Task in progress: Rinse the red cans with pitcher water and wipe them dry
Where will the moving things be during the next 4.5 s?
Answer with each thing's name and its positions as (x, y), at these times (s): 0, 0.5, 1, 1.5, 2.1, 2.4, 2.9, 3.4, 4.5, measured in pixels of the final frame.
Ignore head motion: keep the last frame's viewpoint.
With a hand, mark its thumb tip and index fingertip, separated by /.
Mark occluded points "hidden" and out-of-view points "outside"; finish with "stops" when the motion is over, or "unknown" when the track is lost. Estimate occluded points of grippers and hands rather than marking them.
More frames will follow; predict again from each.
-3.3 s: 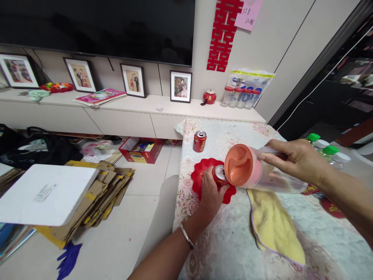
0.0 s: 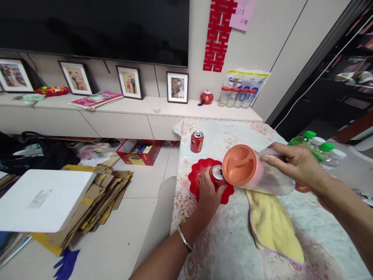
clear plastic pitcher with orange lid: (258, 169) (257, 164) (261, 153) (258, 158) (256, 162) (256, 159) (255, 160) (251, 162) (250, 161)
red drink can: (217, 177) (216, 177) (216, 177) (215, 176) (214, 171) stops
left hand: (222, 184)/(212, 167) (221, 184)/(210, 168) (220, 183)/(209, 168) (220, 184)/(210, 168) (217, 178)/(209, 162) (218, 176)/(207, 162) (216, 179)/(206, 162) (216, 180)/(206, 162) (216, 180)/(209, 164)
right hand: (261, 157)/(276, 164) (275, 149)/(285, 158) (293, 141)/(291, 152) (289, 150)/(290, 163) (286, 158)/(288, 171) (286, 152)/(288, 165) (275, 148)/(280, 153) (262, 151)/(264, 153) (255, 150)/(259, 149)

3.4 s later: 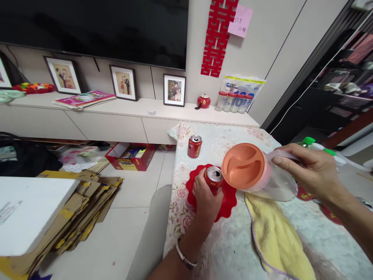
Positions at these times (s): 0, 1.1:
right hand: (270, 159)/(271, 160) (263, 157)/(265, 156)

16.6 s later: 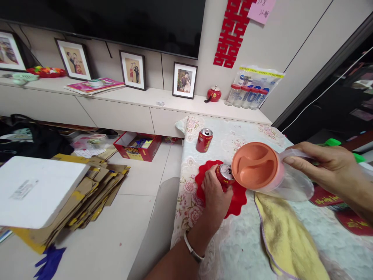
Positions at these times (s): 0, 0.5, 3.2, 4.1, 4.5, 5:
clear plastic pitcher with orange lid: (269, 171) (269, 171) hidden (274, 155) (266, 158) (265, 159)

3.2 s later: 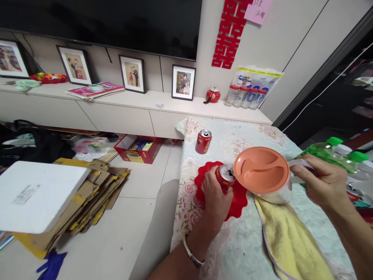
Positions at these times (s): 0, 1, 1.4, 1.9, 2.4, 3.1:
clear plastic pitcher with orange lid: hidden (274, 155) (266, 158) stops
red drink can: (225, 178) (224, 178) (222, 177) (224, 177) (221, 175) (233, 186)
yellow cloth with purple edging: (289, 238) (289, 238) (289, 238) (289, 238) (289, 238) (295, 252)
left hand: (225, 188)/(219, 168) (225, 187)/(216, 168) (226, 186)/(216, 167) (227, 184)/(216, 167) (227, 182)/(215, 164) (241, 194)/(227, 170)

